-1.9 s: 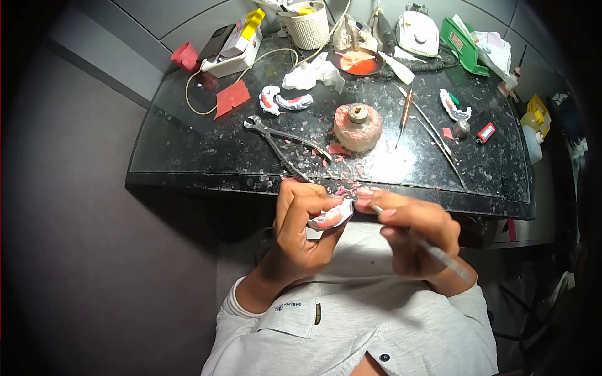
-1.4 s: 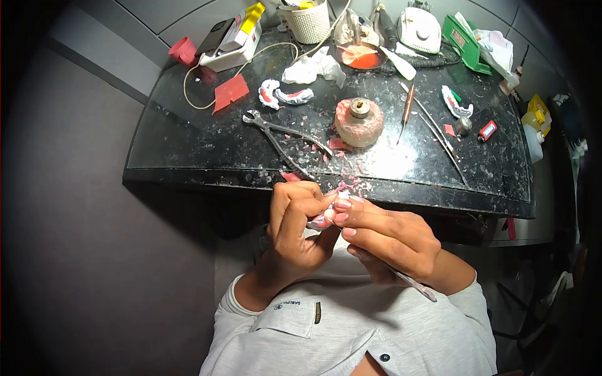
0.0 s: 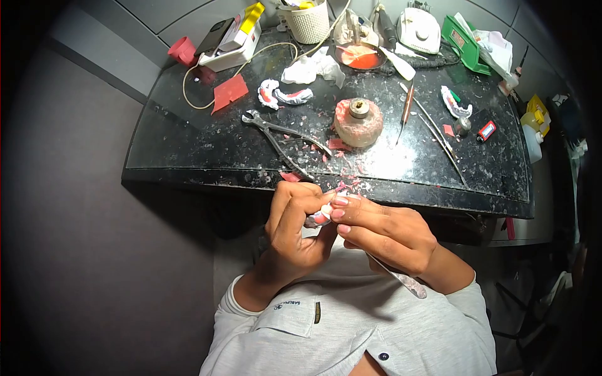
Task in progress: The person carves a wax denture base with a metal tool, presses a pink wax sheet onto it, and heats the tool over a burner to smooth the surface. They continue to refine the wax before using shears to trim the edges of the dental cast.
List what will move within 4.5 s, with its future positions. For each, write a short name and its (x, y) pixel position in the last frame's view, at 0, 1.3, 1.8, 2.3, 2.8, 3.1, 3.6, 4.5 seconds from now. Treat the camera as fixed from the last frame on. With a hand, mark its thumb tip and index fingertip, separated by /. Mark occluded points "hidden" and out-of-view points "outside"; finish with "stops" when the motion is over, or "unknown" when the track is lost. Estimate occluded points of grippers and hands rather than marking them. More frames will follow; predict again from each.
flat metal wax carving tool: (386, 268) (395, 274) (395, 275) (396, 272) (400, 263) (397, 269) (395, 266) (410, 233)
right hand: (351, 237)/(343, 222) (346, 242)/(346, 227) (348, 239)/(349, 226) (350, 236)/(349, 224) (354, 237)/(350, 222) (347, 236)/(347, 221) (347, 234)/(347, 219) (385, 222)/(377, 207)

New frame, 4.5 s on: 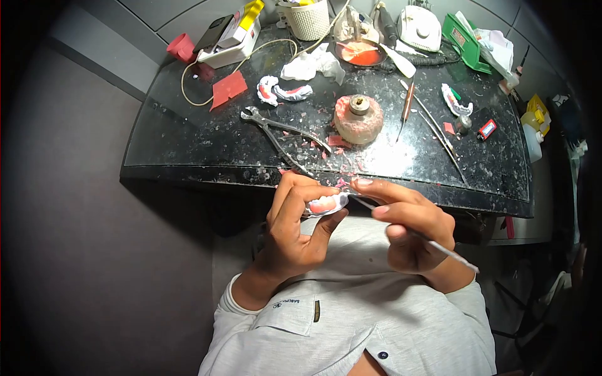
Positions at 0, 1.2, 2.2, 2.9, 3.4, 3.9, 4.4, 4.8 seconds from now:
white dental cast with pink wax and teeth: (326, 204) (324, 210) (317, 222) (317, 224) (317, 227) (317, 227) (311, 234) (309, 240)
flat metal wax carving tool: (411, 231) (399, 257) (396, 232) (391, 231) (390, 217) (390, 216) (442, 206) (395, 257)
left hand: (346, 208)/(335, 189) (341, 210)/(336, 190) (350, 225)/(313, 197) (348, 230)/(310, 195) (349, 231)/(311, 194) (348, 230)/(311, 192) (318, 264)/(314, 176) (316, 271)/(322, 172)
right hand: (386, 220)/(378, 205) (352, 229)/(349, 220) (352, 230)/(350, 215) (350, 229)/(345, 218) (350, 225)/(344, 215) (350, 223)/(345, 216) (419, 218)/(410, 203) (349, 252)/(344, 242)

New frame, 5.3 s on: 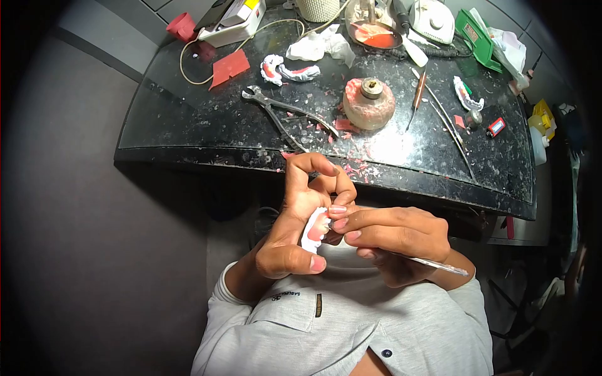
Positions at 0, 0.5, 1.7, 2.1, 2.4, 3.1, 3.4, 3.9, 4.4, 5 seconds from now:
flat metal wax carving tool: (402, 255) (402, 253) (407, 243) (406, 242) (408, 239) (422, 225) (446, 223) (402, 233) stops
left hand: (324, 263)/(329, 158) (329, 261)/(330, 159) (329, 259)/(331, 161) (329, 258)/(330, 160) (331, 259)/(332, 162) (326, 260)/(329, 165) (335, 262)/(326, 173) (342, 241)/(306, 172) (349, 248)/(309, 173) (345, 243)/(307, 174)
right hand: (355, 245)/(350, 232) (353, 244)/(350, 229) (356, 240)/(353, 229) (356, 239)/(352, 228) (357, 238)/(354, 229) (375, 241)/(373, 217) (410, 255)/(404, 226) (361, 235)/(357, 220) (360, 236)/(356, 223) (363, 230)/(357, 220)

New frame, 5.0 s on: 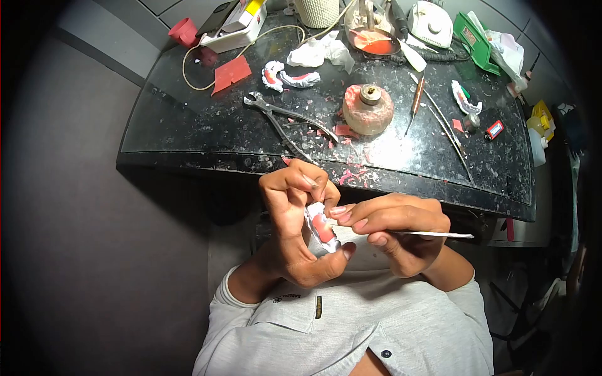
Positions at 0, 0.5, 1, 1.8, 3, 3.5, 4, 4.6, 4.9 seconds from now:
white dental cast with pink wax and teeth: (321, 228) (316, 228) (321, 218) (316, 218) (359, 200) (352, 214) (344, 203) (344, 198) (347, 198)
flat metal wax carving tool: (402, 232) (400, 239) (428, 259) (472, 213) (448, 184) (470, 181) (456, 179) (452, 181) (449, 184)
left hand: (345, 247)/(308, 179) (328, 261)/(316, 166) (318, 244)/(325, 161) (298, 188)/(339, 189) (335, 196)/(365, 159) (310, 221)/(360, 157) (291, 220)/(352, 152) (311, 230)/(345, 151) (347, 251)/(339, 152)
right hand: (362, 234)/(356, 224) (365, 238)/(362, 224) (409, 279)/(378, 218) (462, 202)/(426, 163) (423, 155)/(420, 127) (446, 155)/(435, 121) (429, 160)/(429, 141) (424, 163)/(422, 147) (417, 167)/(417, 155)

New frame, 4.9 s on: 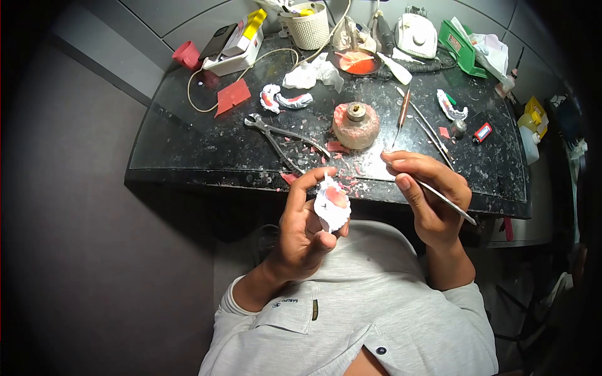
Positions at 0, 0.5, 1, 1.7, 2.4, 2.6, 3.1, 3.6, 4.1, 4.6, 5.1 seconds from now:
white dental cast with pink wax and teeth: (332, 204) (333, 201) (331, 210) (326, 209) (323, 211) (320, 211) (318, 211) (318, 210) (318, 209) (315, 211) (314, 214)
flat metal wax carving tool: (428, 186) (411, 231) (397, 256) (389, 270) (399, 233) (395, 230) (392, 232) (393, 236) (392, 234) (392, 233) (391, 229)
left hand: (329, 246)/(328, 165) (348, 241)/(318, 173) (353, 247)/(319, 181) (342, 256)/(311, 191) (270, 195)/(340, 174) (255, 195)/(333, 172) (254, 199)/(338, 182) (261, 193)/(335, 181) (267, 191)/(334, 182) (258, 182)/(338, 190) (257, 181)/(337, 194)
right hand: (397, 174)/(395, 163) (372, 206)/(373, 193) (350, 232)/(353, 208) (340, 256)/(344, 220) (360, 215)/(361, 200) (359, 214)/(357, 201) (355, 214)/(353, 204) (353, 210)/(350, 202) (357, 207)/(353, 201) (358, 210)/(354, 205) (353, 212)/(351, 207)

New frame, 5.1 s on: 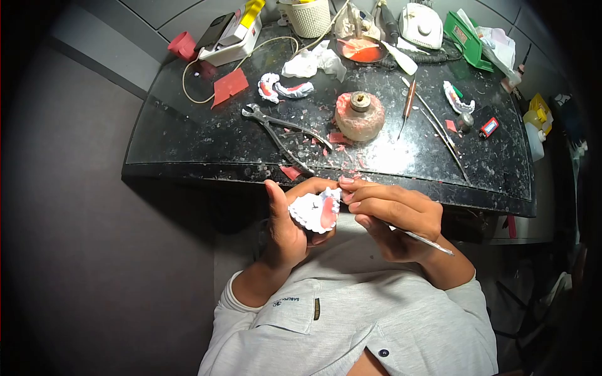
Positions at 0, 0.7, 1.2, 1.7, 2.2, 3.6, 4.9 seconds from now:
white dental cast with pink wax and teeth: (316, 211) (317, 215) (310, 221) (311, 222) (309, 221) (308, 214) (333, 186)
flat metal wax carving tool: (398, 228) (410, 221) (408, 239) (388, 247) (388, 249) (385, 237) (403, 224)
left hand: (254, 176)/(340, 189) (262, 168)/(340, 203) (261, 215)/(334, 197) (265, 230)/(336, 195) (249, 213)/(335, 197) (257, 169)/(328, 197) (333, 200)/(319, 151)
right hand: (358, 210)/(356, 204) (362, 201)/(360, 195) (364, 218)/(363, 205) (340, 230)/(340, 217) (345, 224)/(340, 217) (339, 217)/(336, 210) (363, 197)/(365, 180)

